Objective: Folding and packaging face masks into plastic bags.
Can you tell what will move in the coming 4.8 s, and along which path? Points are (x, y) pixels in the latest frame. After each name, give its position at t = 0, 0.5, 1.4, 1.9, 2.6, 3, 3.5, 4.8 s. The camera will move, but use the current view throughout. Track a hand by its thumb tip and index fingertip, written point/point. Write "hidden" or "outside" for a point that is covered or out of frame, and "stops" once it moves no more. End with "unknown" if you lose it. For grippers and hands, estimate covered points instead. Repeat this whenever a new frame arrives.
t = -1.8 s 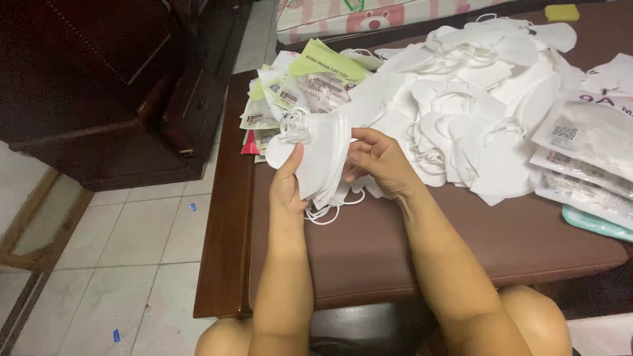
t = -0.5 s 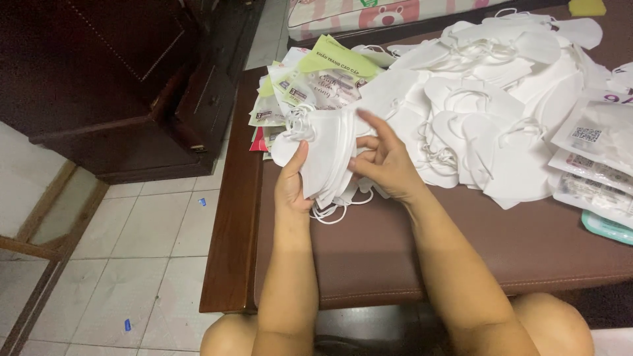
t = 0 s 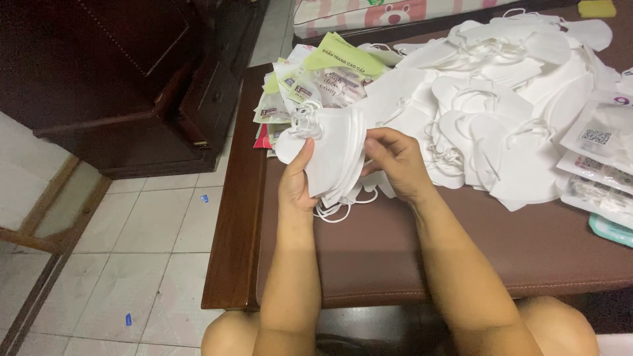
right hand: (368, 140)/(360, 135) (361, 149)/(363, 126) (357, 161)/(358, 135) (365, 144)/(356, 147) (356, 159)/(357, 129) (355, 154)/(373, 110) (367, 141)/(361, 138) (370, 136)/(358, 132)

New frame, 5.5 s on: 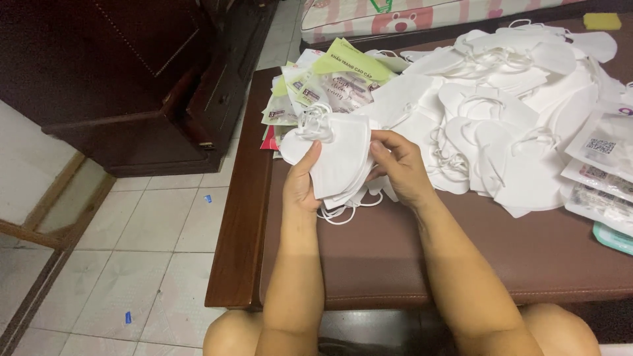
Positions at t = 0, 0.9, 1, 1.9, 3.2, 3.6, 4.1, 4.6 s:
right hand: (372, 143)/(364, 135) (362, 158)/(362, 143) (361, 159)/(361, 144) (358, 172)/(360, 144) (356, 171)/(359, 131) (362, 158)/(359, 148) (360, 165)/(358, 148) (359, 161)/(369, 121)

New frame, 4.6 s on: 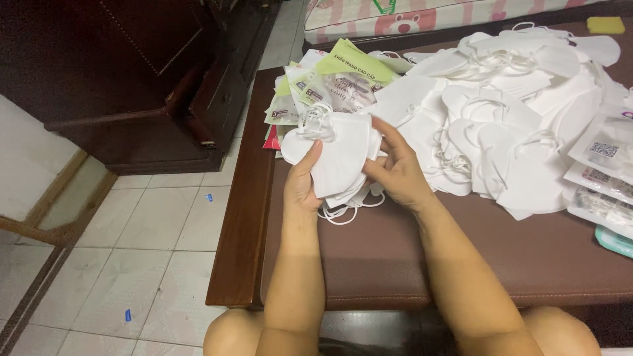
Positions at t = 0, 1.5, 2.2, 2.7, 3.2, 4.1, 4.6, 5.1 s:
stack of white face masks: (334, 153) (358, 144) (389, 128) (423, 93) (350, 153) (372, 165) (344, 144) (388, 117)
left hand: (319, 143)/(323, 137) (353, 155)/(330, 140) (342, 163)/(327, 142) (330, 141)/(325, 137) (350, 153)/(335, 137) (362, 184)/(358, 149) (355, 159)/(343, 156) (282, 140)/(279, 137)
right hand: (361, 162)/(372, 122) (365, 151)/(394, 110) (407, 128)/(435, 101) (434, 114)/(452, 98) (367, 155)/(378, 132) (385, 182)/(385, 171) (360, 161)/(366, 144) (403, 136)/(413, 114)

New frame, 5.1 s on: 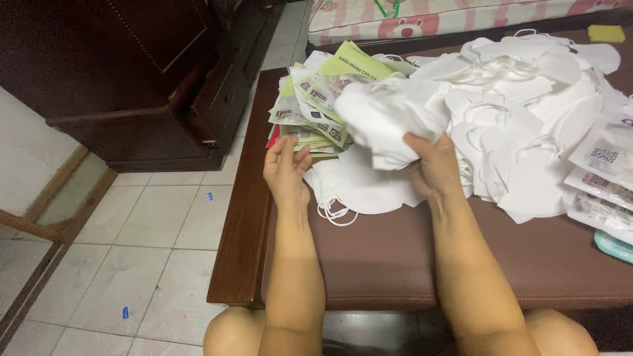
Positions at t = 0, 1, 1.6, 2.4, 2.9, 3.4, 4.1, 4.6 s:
stack of white face masks: (392, 121) (402, 117) (402, 117) (403, 121) stops
green and clear plastic mask bag: (343, 82) (350, 84) (347, 90) (287, 185) (313, 192) (306, 217) (290, 220) (288, 217)
green and clear plastic mask bag: hidden hidden hidden hidden (344, 212) (337, 236) (327, 271) (327, 271)
left hand: (288, 140)/(285, 138) (320, 121)/(301, 104) (328, 113)/(317, 115) (231, 170)/(226, 170) (258, 219)/(265, 216) (290, 230)/(289, 218) (331, 191)/(312, 163) (310, 194)/(302, 175)
right hand: (406, 140)/(417, 118) (419, 136)/(435, 114) (421, 135)/(433, 117) (418, 135)/(434, 117) (421, 135)/(437, 119) (420, 134)/(437, 117) (417, 135)/(434, 119) (417, 135)/(432, 119)

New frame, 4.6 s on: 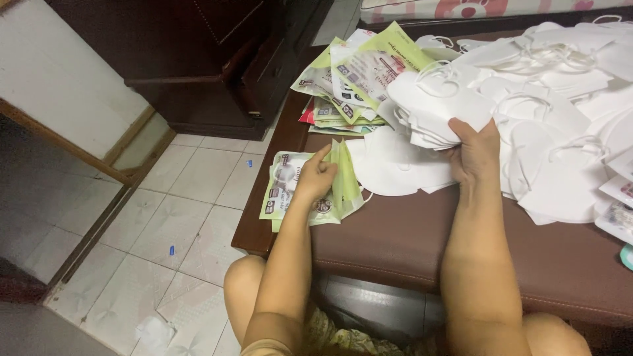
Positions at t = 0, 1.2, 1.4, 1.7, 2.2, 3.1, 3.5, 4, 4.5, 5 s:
stack of white face masks: (438, 107) (337, 190) (344, 200) (352, 228) (360, 214) (349, 163) (333, 151) (376, 127) (398, 106) (356, 95)
green and clear plastic mask bag: (307, 185) (311, 164) (304, 175) (316, 161) (320, 153) (307, 152) (336, 141) (386, 126) (410, 107) (350, 90)
left hand: (334, 167)/(328, 149) (339, 182)/(341, 176) (336, 177)/(339, 173) (339, 178)/(347, 175) (319, 169)/(329, 161) (335, 158)/(335, 134) (369, 180)/(379, 154) (397, 192)/(401, 189) (432, 154)/(404, 137) (369, 143)/(361, 134)
right hand: (452, 119)/(473, 104) (359, 179)/(352, 163) (361, 186)/(350, 171) (358, 209)/(342, 200) (366, 194)/(352, 180) (361, 153)/(363, 137) (354, 170)/(352, 162) (364, 164)/(360, 156) (407, 141)/(401, 135) (451, 108)/(416, 116)

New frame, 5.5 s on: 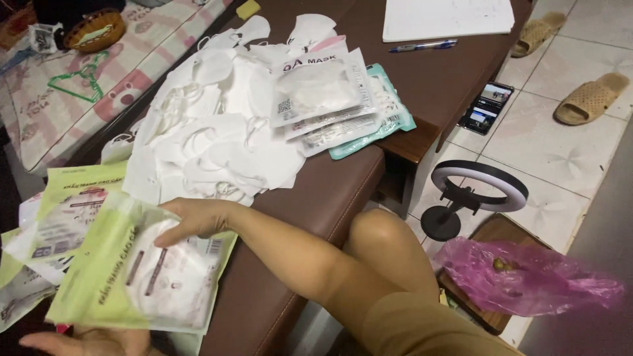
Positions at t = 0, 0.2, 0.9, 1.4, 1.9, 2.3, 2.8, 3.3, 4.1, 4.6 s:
stack of white face masks: (173, 272) (179, 280) (180, 277) (169, 286) (169, 260) (176, 250) (162, 273) (154, 275) (140, 227) (107, 287)
green and clear plastic mask bag: (146, 267) (152, 275) (150, 270) (139, 283) (142, 250) (153, 236) (130, 270) (123, 269) (116, 207) (64, 294)
left hand: (35, 345)/(52, 266) (113, 293)/(101, 276) (97, 299)/(97, 294) (94, 298)/(89, 295) (124, 282)/(107, 270) (132, 291)/(123, 285) (126, 284)/(108, 276) (103, 286)/(95, 282) (132, 289)/(128, 285) (90, 304)/(71, 303)
right hand: (162, 246)/(153, 237) (149, 256)/(143, 244) (148, 241)/(144, 223) (146, 222)/(146, 224) (149, 221)/(147, 215) (158, 190)/(164, 190) (161, 228)/(151, 207) (153, 267)/(147, 252) (154, 207)/(155, 190) (141, 254)/(130, 228)

